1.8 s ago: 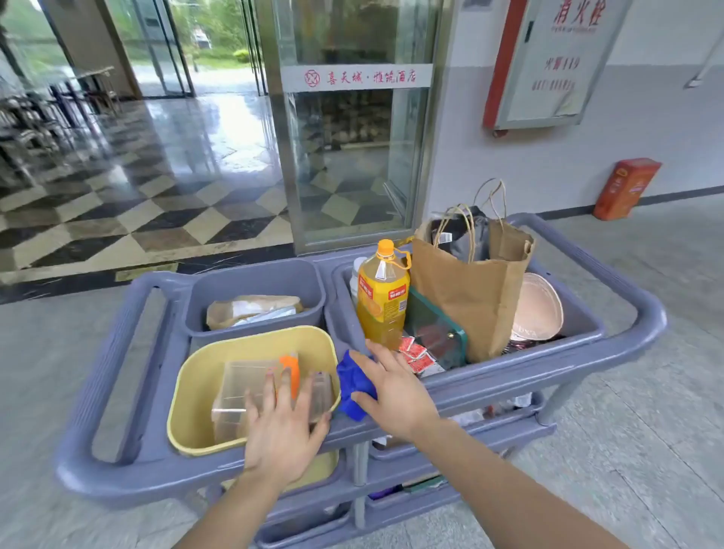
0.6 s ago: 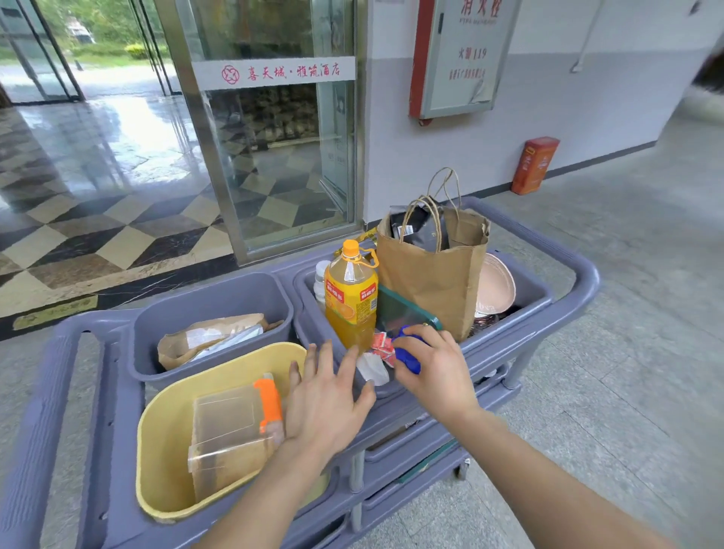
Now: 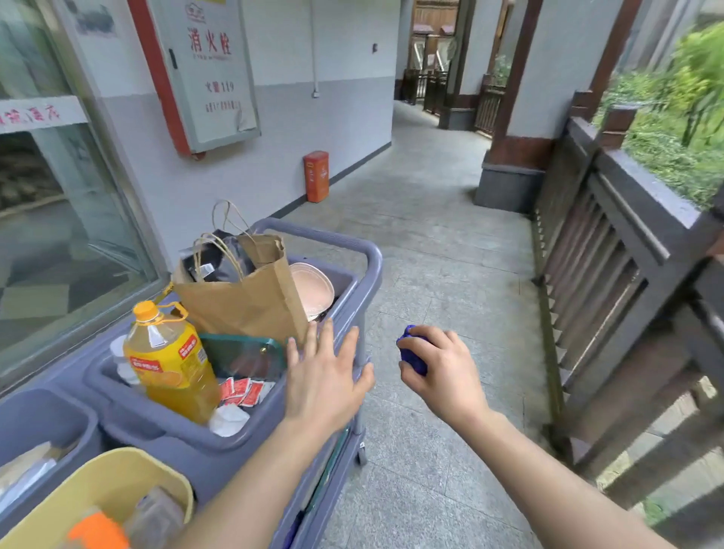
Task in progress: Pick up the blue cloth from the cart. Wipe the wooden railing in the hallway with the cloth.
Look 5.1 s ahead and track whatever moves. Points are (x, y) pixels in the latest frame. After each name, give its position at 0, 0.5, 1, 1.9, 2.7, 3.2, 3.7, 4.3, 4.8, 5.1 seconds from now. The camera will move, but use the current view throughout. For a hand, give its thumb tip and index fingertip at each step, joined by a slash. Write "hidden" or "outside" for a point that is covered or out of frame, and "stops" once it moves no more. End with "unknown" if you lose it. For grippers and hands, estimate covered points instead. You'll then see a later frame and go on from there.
blue cloth: (413, 352) (647, 395) outside hidden hidden hidden outside outside outside outside
left hand: (366, 362)/(351, 329) (578, 382)/(553, 337) outside outside outside outside outside outside outside outside
right hand: (404, 365)/(401, 348) (637, 406)/(634, 388) outside unknown

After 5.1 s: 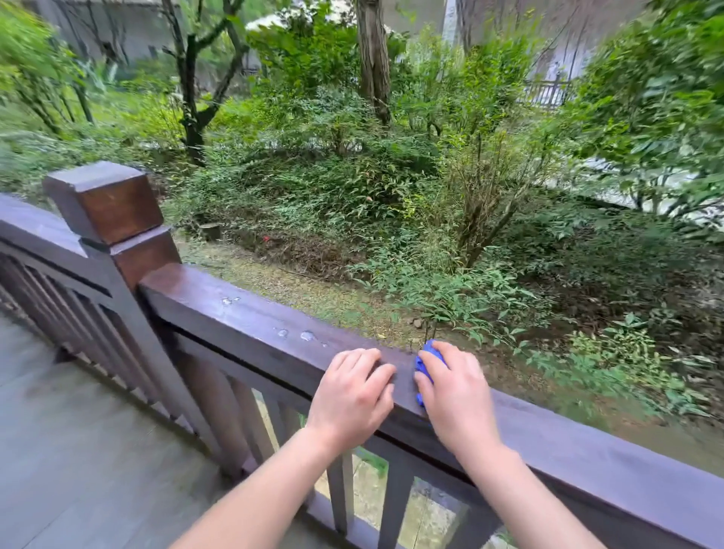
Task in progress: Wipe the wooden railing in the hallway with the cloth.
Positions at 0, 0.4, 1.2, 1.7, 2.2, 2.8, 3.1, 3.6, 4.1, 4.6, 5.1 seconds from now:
blue cloth: (427, 364) (385, 352) (328, 339) (330, 325) (283, 332) (247, 317) (228, 307) (237, 287) (195, 285) (165, 267) (162, 276)
left hand: (388, 381)/(387, 371) (300, 332)/(298, 325) (273, 329)/(278, 315) (277, 328)/(282, 312) (274, 332)/(279, 315) (194, 291)/(203, 282) (193, 292)/(202, 283) (194, 294)/(202, 285) (109, 208)/(109, 186) (112, 181)/(117, 173) (111, 180)/(115, 173)
right hand: (422, 378)/(427, 362) (382, 359)/(383, 346) (322, 349)/(327, 334) (327, 331)/(333, 319) (281, 339)/(285, 325) (243, 330)/(247, 317) (223, 318)/(232, 304) (230, 291)/(239, 283) (193, 293)/(197, 285) (158, 275)/(165, 271) (162, 286)/(165, 280)

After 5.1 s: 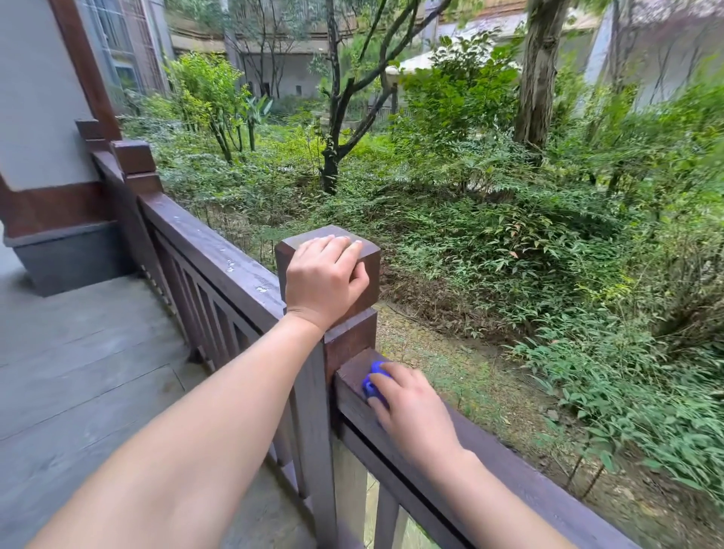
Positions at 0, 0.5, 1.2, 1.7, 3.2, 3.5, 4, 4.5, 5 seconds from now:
blue cloth: (376, 381) (405, 385) (280, 374) (235, 315) (269, 281) (265, 276) (220, 268) (239, 259) (220, 257)
left hand: (353, 259)/(355, 248) (329, 294)/(326, 258) (198, 338)/(202, 301) (192, 305)/(197, 277) (233, 267)/(243, 259) (228, 281)/(243, 261) (227, 282)/(242, 260) (215, 244)/(224, 240) (217, 255)/(223, 243)
right hand: (377, 398)/(377, 386) (405, 400)/(404, 391) (274, 387)/(272, 367) (230, 320)/(234, 308) (263, 286)/(269, 279) (260, 280)/(267, 273) (214, 273)/(220, 267) (235, 261)/(241, 258) (214, 261)/(222, 258)

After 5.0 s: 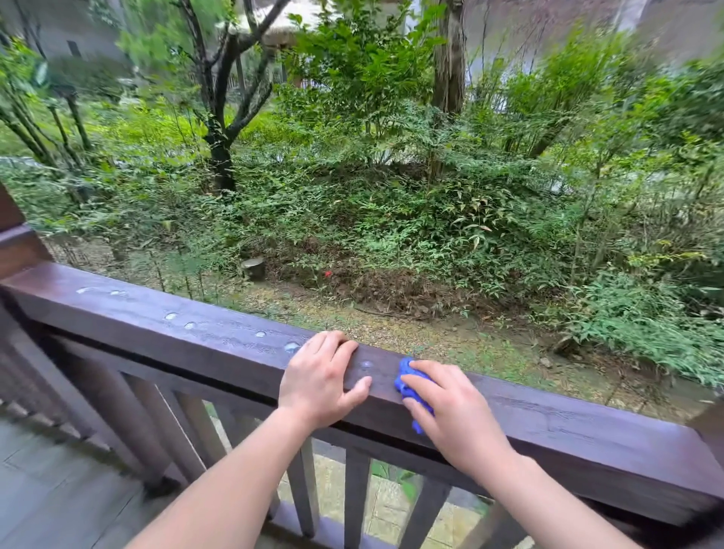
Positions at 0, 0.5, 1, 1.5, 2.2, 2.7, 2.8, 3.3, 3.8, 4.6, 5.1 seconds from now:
blue cloth: (411, 387) (382, 353) (370, 370) (360, 357) (326, 346) (311, 339) (291, 352) (276, 333) (266, 341) (246, 316) (197, 325)
left hand: (366, 377)/(350, 347) (367, 378)/(352, 347) (371, 386)/(352, 350) (317, 366)/(309, 341) (258, 350)/(249, 320) (257, 350)/(249, 321) (257, 351)/(249, 322) (257, 349)/(249, 321) (259, 349)/(250, 320) (155, 306)/(160, 301) (154, 308)/(161, 305)
right hand: (409, 401)/(408, 386) (381, 357)/(379, 344) (373, 373)/(363, 360) (360, 363)/(355, 351) (323, 354)/(326, 339) (309, 347)/(310, 333) (290, 363)/(290, 347) (272, 335)/(277, 327) (266, 344)/(264, 333) (247, 322)/(248, 311) (193, 331)/(200, 319)

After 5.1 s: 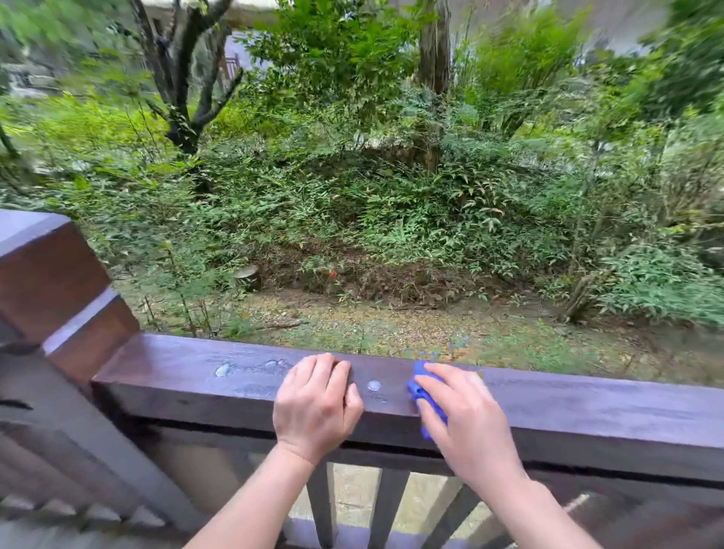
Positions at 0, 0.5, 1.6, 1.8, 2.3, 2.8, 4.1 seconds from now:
blue cloth: (424, 393) (427, 373) (373, 364) (366, 371) (319, 356) (262, 376) (205, 368)
left hand: (348, 378)/(342, 369) (346, 380)/(340, 373) (356, 391)/(344, 372) (312, 391)/(308, 370) (186, 365)/(191, 350) stops
right hand: (425, 402)/(423, 384) (430, 377)/(427, 363) (375, 368)/(372, 357) (371, 376)/(366, 363) (318, 362)/(319, 348) (263, 388)/(265, 368) (208, 379)/(210, 364)

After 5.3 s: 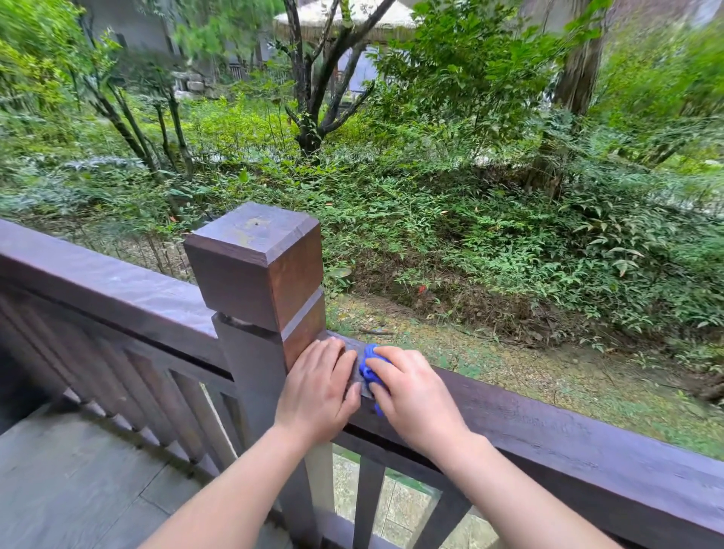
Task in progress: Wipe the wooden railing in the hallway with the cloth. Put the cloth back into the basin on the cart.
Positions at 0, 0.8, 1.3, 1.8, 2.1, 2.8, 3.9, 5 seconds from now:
blue cloth: (372, 371) (424, 375) (473, 391) (499, 396) (532, 433) outside hidden hidden
left hand: (354, 377)/(346, 360) (353, 382)/(345, 367) (353, 378)/(346, 364) (352, 377)/(344, 363) (356, 374)/(349, 372) (668, 504)/(649, 445) unknown
right hand: (377, 384)/(374, 367) (425, 390)/(426, 374) (470, 405)/(473, 386) (499, 405)/(503, 391) (533, 448)/(532, 432) outside unknown

